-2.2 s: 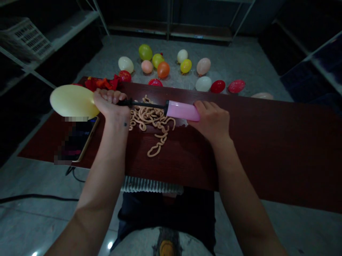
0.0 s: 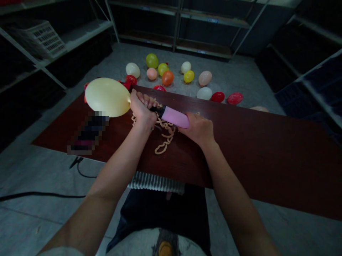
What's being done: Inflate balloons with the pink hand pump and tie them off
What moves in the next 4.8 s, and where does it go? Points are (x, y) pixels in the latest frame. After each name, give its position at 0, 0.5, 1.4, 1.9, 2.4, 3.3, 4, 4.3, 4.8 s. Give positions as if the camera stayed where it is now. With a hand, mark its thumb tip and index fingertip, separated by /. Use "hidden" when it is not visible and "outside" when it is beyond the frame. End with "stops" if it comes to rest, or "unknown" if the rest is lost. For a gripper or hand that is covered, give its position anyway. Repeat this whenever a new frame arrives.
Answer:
pale yellow balloon: (107, 97) (87, 98) (109, 93) (100, 92) (82, 97) (83, 90) (98, 93) (104, 95) (77, 94)
pink hand pump: (168, 114) (184, 112) (169, 116) (168, 114) (180, 112) (174, 114) (173, 115) (168, 114) (183, 110)
left hand: (135, 89)/(140, 103) (117, 87)/(120, 98) (137, 87)/(142, 102) (133, 86)/(139, 101) (115, 84)/(119, 97) (118, 84)/(123, 97) (131, 87)/(137, 102) (134, 87)/(140, 103) (118, 85)/(120, 97)
right hand: (180, 125)/(186, 117) (198, 118)/(203, 110) (178, 126)/(185, 118) (180, 123)/(187, 117) (193, 118)/(198, 112) (186, 123)/(192, 116) (184, 126)/(190, 117) (180, 124)/(186, 116) (195, 117)/(202, 110)

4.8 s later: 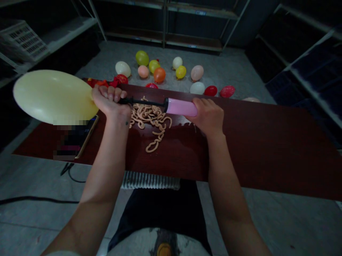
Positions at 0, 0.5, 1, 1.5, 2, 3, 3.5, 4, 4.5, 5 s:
pale yellow balloon: (55, 97) (68, 90) (74, 89) (63, 94) (72, 96) (65, 92) (67, 94) (77, 92) (79, 93) (58, 94)
pink hand pump: (172, 106) (163, 111) (157, 110) (167, 107) (166, 111) (165, 109) (165, 111) (160, 112) (160, 112) (169, 108)
left hand: (101, 84)/(104, 96) (113, 86)/(115, 99) (115, 82)/(122, 99) (106, 84)/(110, 97) (110, 82)/(114, 98) (110, 79)/(117, 98) (106, 79)/(114, 98) (117, 85)/(122, 100) (117, 85)/(122, 100) (103, 84)/(108, 97)
right hand: (185, 112)/(192, 104) (176, 121)/(182, 113) (170, 119)/(178, 110) (182, 113)/(188, 107) (178, 119)/(185, 112) (177, 115)/(185, 107) (176, 120)/(183, 112) (171, 122)/(178, 113) (170, 122)/(178, 113) (181, 114)/(188, 106)

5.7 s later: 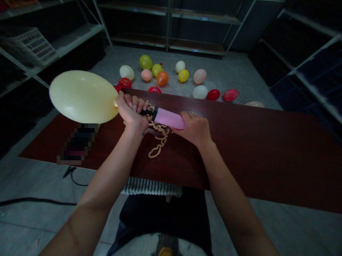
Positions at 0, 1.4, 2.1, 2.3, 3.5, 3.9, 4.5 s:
pale yellow balloon: (83, 97) (73, 103) (81, 100) (77, 100) (81, 101) (80, 103) (86, 103)
pink hand pump: (162, 117) (170, 115) (161, 116) (161, 115) (165, 117) (163, 116) (165, 118)
left hand: (122, 90)/(128, 106) (113, 92)/(116, 104) (120, 91)/(123, 105) (118, 90)/(122, 104) (119, 92)/(123, 105) (117, 92)/(120, 104) (119, 92)/(124, 107)
right hand: (174, 126)/(181, 118) (183, 123)/(189, 117) (173, 124)/(181, 117) (174, 123)/(181, 115) (176, 126)/(182, 118) stops

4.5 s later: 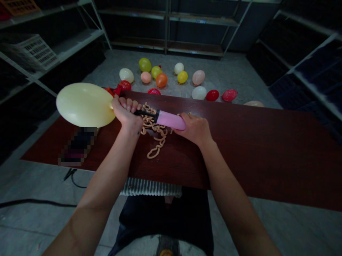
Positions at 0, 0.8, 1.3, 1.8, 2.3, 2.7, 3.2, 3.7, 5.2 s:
pale yellow balloon: (85, 105) (83, 106) (89, 105) (89, 101) (71, 107) (80, 105) (78, 100) (72, 104) (76, 101)
pink hand pump: (164, 119) (162, 118) (163, 118) (159, 117) (169, 115) (165, 117) (157, 115) (167, 112) (164, 114)
left hand: (118, 95)/(123, 108) (117, 95)/(121, 107) (121, 96)/(125, 108) (123, 95)/(127, 107) (106, 93)/(112, 104) (116, 94)/(121, 107) (118, 93)/(123, 107) (108, 91)/(113, 102) (113, 92)/(117, 104)
right hand: (175, 127)/(181, 118) (173, 127)/(179, 118) (173, 127)/(179, 118) (170, 127)/(177, 118) (180, 123)/(188, 114) (176, 126)/(183, 118) (169, 125)/(177, 116) (177, 120)/(187, 111) (175, 121)/(185, 111)

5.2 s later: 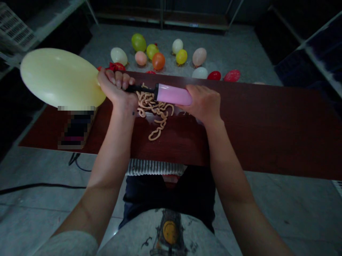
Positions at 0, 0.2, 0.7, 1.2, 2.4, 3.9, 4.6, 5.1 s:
pink hand pump: (164, 94) (167, 92) (163, 98) (160, 98) (159, 96) (157, 96) (161, 96) (162, 98)
left hand: (104, 68)/(111, 83) (95, 68)/(105, 80) (104, 68)/(113, 84) (104, 68)/(123, 78) (98, 67)/(112, 79) (106, 66)/(117, 83) (101, 69)/(113, 80) (104, 68)/(113, 83)
right hand: (175, 102)/(186, 91) (180, 100)/(191, 91) (176, 108)/(182, 98) (171, 109)/(180, 100) (174, 106)/(181, 96) (170, 107)/(178, 96) (174, 107)/(181, 96) (174, 109)/(180, 98)

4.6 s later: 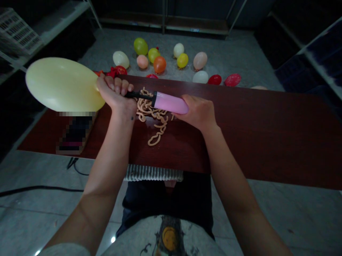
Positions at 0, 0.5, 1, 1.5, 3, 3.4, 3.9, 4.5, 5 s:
pale yellow balloon: (65, 86) (62, 83) (68, 81) (56, 80) (58, 86) (56, 79) (66, 81) (51, 83) (46, 54)
left hand: (102, 75)/(113, 86) (105, 74)/(114, 88) (106, 72)/(120, 90) (100, 71)/(110, 88) (96, 69)/(109, 88) (106, 71)/(110, 91) (116, 76)/(120, 93) (100, 71)/(108, 90) (119, 64)/(121, 81)

